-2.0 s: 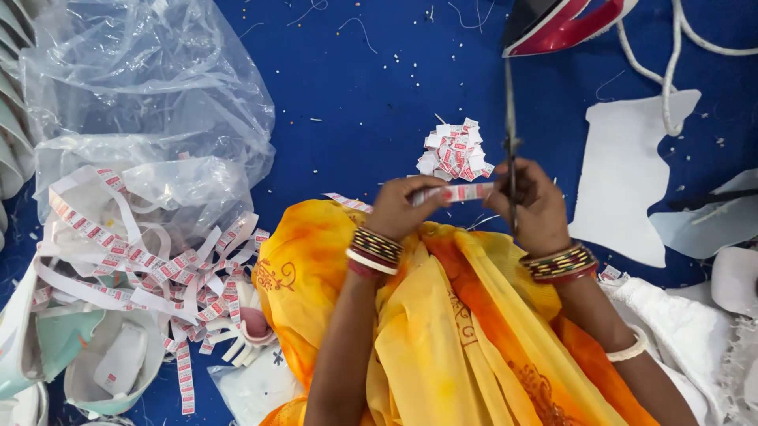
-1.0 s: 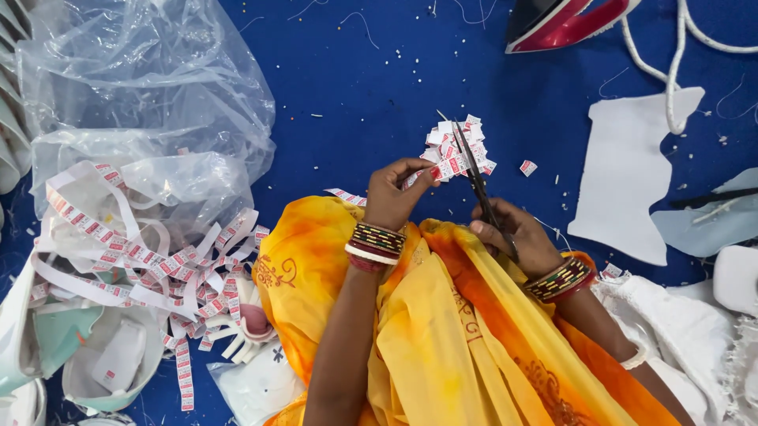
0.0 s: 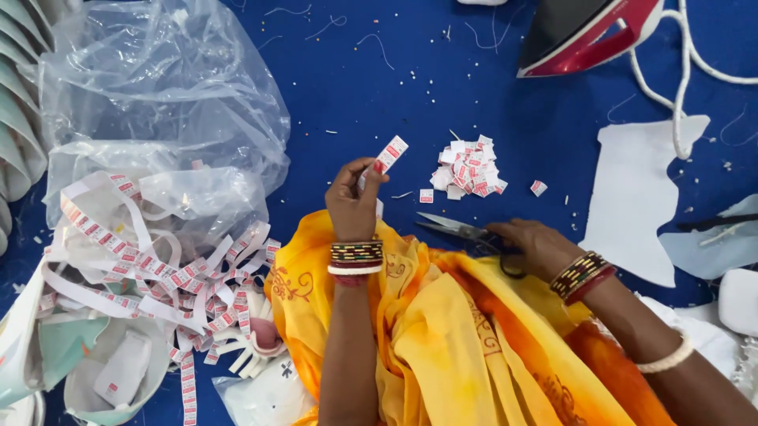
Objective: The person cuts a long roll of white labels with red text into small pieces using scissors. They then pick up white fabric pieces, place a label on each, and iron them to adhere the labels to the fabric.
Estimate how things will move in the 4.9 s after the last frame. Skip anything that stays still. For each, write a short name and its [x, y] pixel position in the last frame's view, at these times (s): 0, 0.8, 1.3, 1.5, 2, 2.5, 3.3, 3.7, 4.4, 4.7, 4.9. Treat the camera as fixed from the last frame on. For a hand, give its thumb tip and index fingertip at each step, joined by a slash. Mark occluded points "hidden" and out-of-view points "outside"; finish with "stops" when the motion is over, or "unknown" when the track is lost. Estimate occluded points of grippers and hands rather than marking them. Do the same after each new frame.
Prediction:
black-handled scissors: [476, 235] [490, 242] stops
short strip of red-printed labels: [386, 157] [403, 166] [404, 164] [406, 165] [407, 163] [398, 160] hidden hidden hidden hidden hidden
pile of small cut labels: [469, 168] [479, 161] [493, 169] [498, 160] [506, 176] [520, 174] [526, 166] [562, 168] [582, 174] [590, 176] [588, 180]
left hand: [376, 166]/[374, 160] [394, 171]/[393, 167] [395, 172]/[394, 168] [396, 172]/[395, 167] [397, 171]/[396, 165] [388, 170]/[385, 164] [233, 317]/[211, 310] [263, 265]/[249, 257] [404, 195]/[402, 182] [408, 196]/[408, 186] [405, 190]/[405, 183]
right hand: [503, 261]/[485, 224] [463, 187]/[459, 179] [485, 179]/[481, 158] [473, 184]/[474, 158] [496, 169]/[501, 163] [542, 143]/[545, 134] [484, 175]/[481, 161] [477, 200]/[478, 170] [543, 170]/[547, 159] [551, 183]/[562, 167] [644, 227]/[661, 203]

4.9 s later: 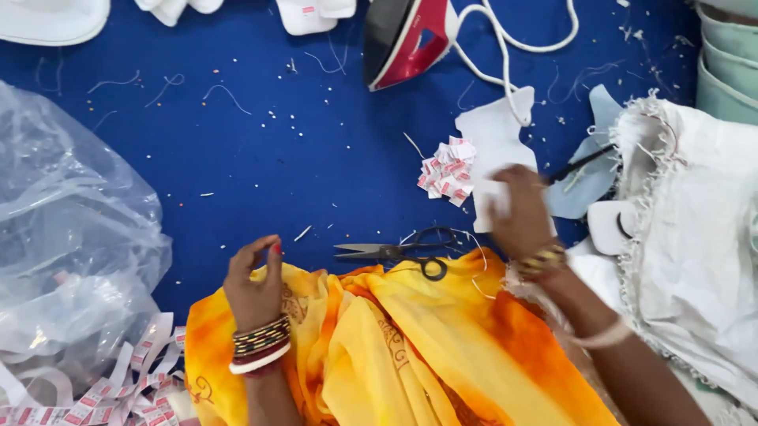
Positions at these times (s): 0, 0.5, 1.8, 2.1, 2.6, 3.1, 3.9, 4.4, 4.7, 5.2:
black-handled scissors: [392, 252] [392, 252] [420, 266] [463, 243] [518, 229] [497, 238] stops
white padded fabric piece: [612, 226] [560, 204] [292, 215] [293, 213] [311, 220] [322, 213] [298, 198] stops
small red-printed label: hidden hidden hidden hidden hidden hidden [296, 196] [292, 186] [290, 198] [281, 192]
left hand: [275, 245]/[273, 238] [307, 227]/[302, 216] [288, 215]/[273, 200] [289, 214]/[274, 199] [304, 217]/[283, 200] [331, 228]/[286, 190] [315, 217]/[293, 199] stops
right hand: [491, 201]/[493, 178] [574, 210]/[582, 184] [427, 281]/[433, 260] [459, 258]/[467, 239] [518, 245]/[525, 220] [419, 191]/[418, 175] [311, 187]/[301, 181] [311, 179]/[304, 174] [306, 183]/[304, 175] [301, 177]/[300, 172]

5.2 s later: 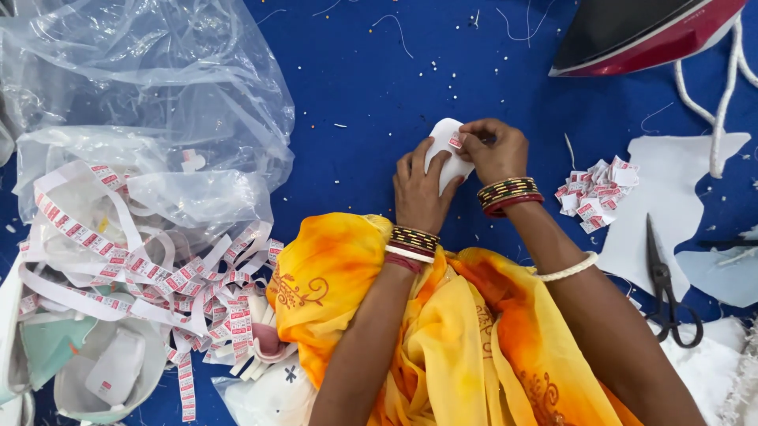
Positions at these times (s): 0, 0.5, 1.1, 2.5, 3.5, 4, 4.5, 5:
red and white electric iron: [649, 31] [649, 31] [565, 69] [492, 105] [606, 47] stops
left hand: [458, 179]/[446, 153] [457, 177]/[452, 144] [453, 178]/[449, 145] [457, 178]/[426, 156] outside [389, 149]/[386, 138] [408, 145]/[411, 134] [416, 148]/[417, 135]
right hand: [463, 134]/[463, 129] [509, 130]/[531, 119] [552, 77]/[585, 49] [449, 105]/[487, 84] [645, 145]/[697, 105] outside outside [755, 389]/outside

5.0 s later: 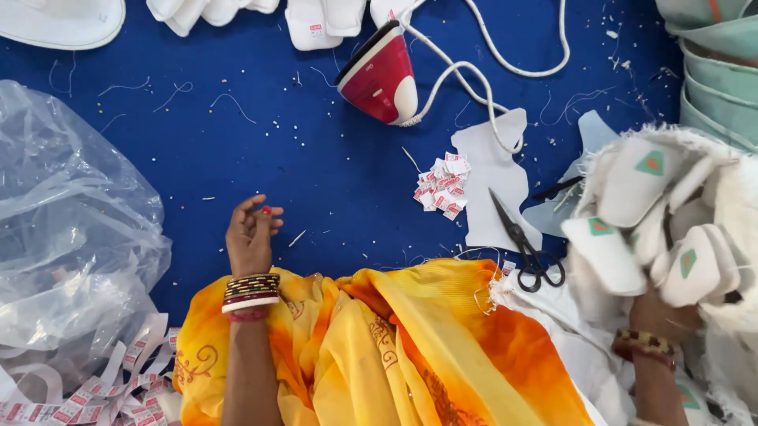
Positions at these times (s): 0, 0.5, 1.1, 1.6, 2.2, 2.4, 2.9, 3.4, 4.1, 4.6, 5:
red and white electric iron: [380, 77] [380, 77] [380, 77] [380, 77] [380, 77] [380, 77] [380, 77] [339, 90] [305, 161] [287, 170] [303, 187]
white padded fabric piece: hidden hidden [318, 232] [273, 217] [250, 210] [243, 209] [246, 211] [246, 215] [249, 216] [245, 220] [250, 229]
bunch of white fabric pieces with green logos: [651, 225] [563, 222] [512, 209] stops
small red-printed label: hidden hidden hidden hidden [260, 199] [252, 199] [105, 54] stops
left hand: [263, 209]/[262, 198] [271, 220]/[265, 205] [315, 227]/[327, 215] [289, 220]/[264, 207] [298, 219]/[278, 205] [296, 220]/[280, 198] [299, 219]/[282, 196] [303, 222]/[281, 198] [294, 226]/[282, 202] [292, 229]/[259, 213] [297, 231]/[257, 214]
right hand: [614, 290]/[648, 285] [630, 262]/[655, 230] [337, 277]/[343, 244] [407, 192]/[404, 186] [299, 186]/[301, 186] [293, 186]/[297, 182] [306, 179]/[312, 169] [339, 109]/[347, 89] [267, 170]/[301, 148] [251, 174]/[283, 153] [267, 199]/[294, 171]

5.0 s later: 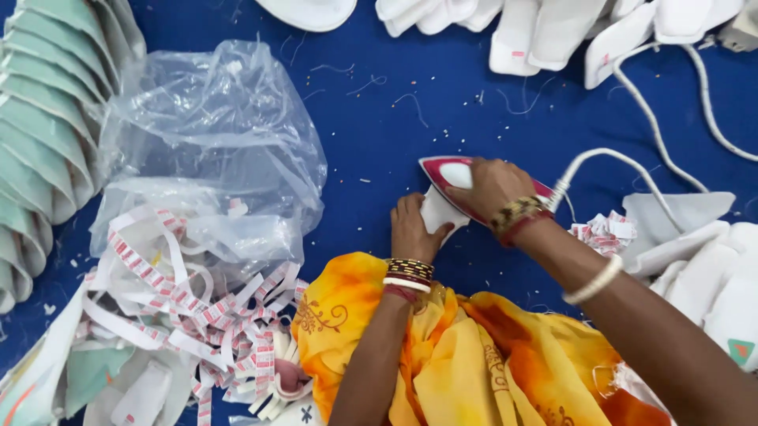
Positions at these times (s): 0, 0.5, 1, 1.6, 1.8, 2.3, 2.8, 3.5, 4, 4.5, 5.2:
red and white electric iron: [483, 189] [586, 133] [558, 136] stops
white padded fabric piece: [443, 212] [440, 64] [407, 66] stops
white padded fabric piece: [678, 248] [678, 248] [678, 248] [473, 219] [438, 204] [428, 221] [438, 224] [455, 221] stops
small red-printed label: hidden hidden hidden hidden hidden hidden [580, 247] [466, 214] stops
left hand: [449, 226]/[422, 197] [420, 80]/[405, 63] [423, 214]/[424, 202] [468, 246]/[460, 221] [440, 227]/[422, 207] [427, 242]/[408, 245] [438, 229]/[414, 196] [455, 242]/[452, 214] stops
right hand: [444, 188]/[474, 171] [569, 160]/[590, 143] [660, 245]/[652, 213] [521, 243]/[520, 232] [554, 240]/[550, 230] [559, 247]/[562, 241] [562, 244]/[567, 235] [471, 216]/[458, 202] [468, 208]/[460, 198] [467, 210]/[455, 201] [467, 205]/[464, 193]

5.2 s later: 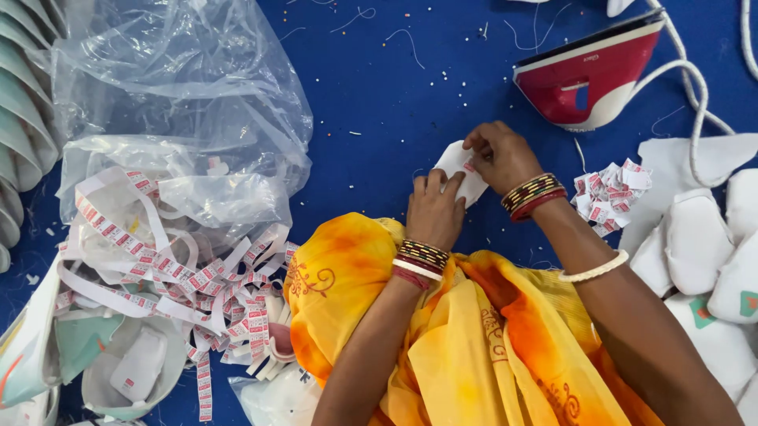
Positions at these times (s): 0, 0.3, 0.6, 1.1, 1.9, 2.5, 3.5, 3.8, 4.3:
red and white electric iron: [590, 77] [590, 77] [590, 77] [590, 77] [505, 139] [498, 151] [576, 63] stops
white padded fabric piece: [459, 174] [464, 174] [461, 173] [461, 174] [460, 178] [457, 186] outside stops
white padded fabric piece: [695, 240] [695, 240] [695, 240] [695, 240] [695, 240] [695, 240] [695, 240] [695, 240] [663, 215]
small red-printed label: [470, 166] [471, 165] [470, 160] outside stops
left hand: [463, 201]/[462, 172] [462, 201]/[460, 173] [459, 201]/[463, 164] [461, 202]/[463, 166] [458, 200]/[458, 166] [458, 200]/[439, 172] outside [438, 137]/[438, 111] [470, 191]/[476, 180]
right hand: [473, 161]/[470, 148] [470, 163]/[472, 147] [467, 160]/[468, 146] [554, 137]/[618, 104] [461, 144]/[497, 129] [450, 157]/[484, 145] [567, 98]/[590, 73] [634, 175]/[668, 139] [590, 213]/[606, 200]

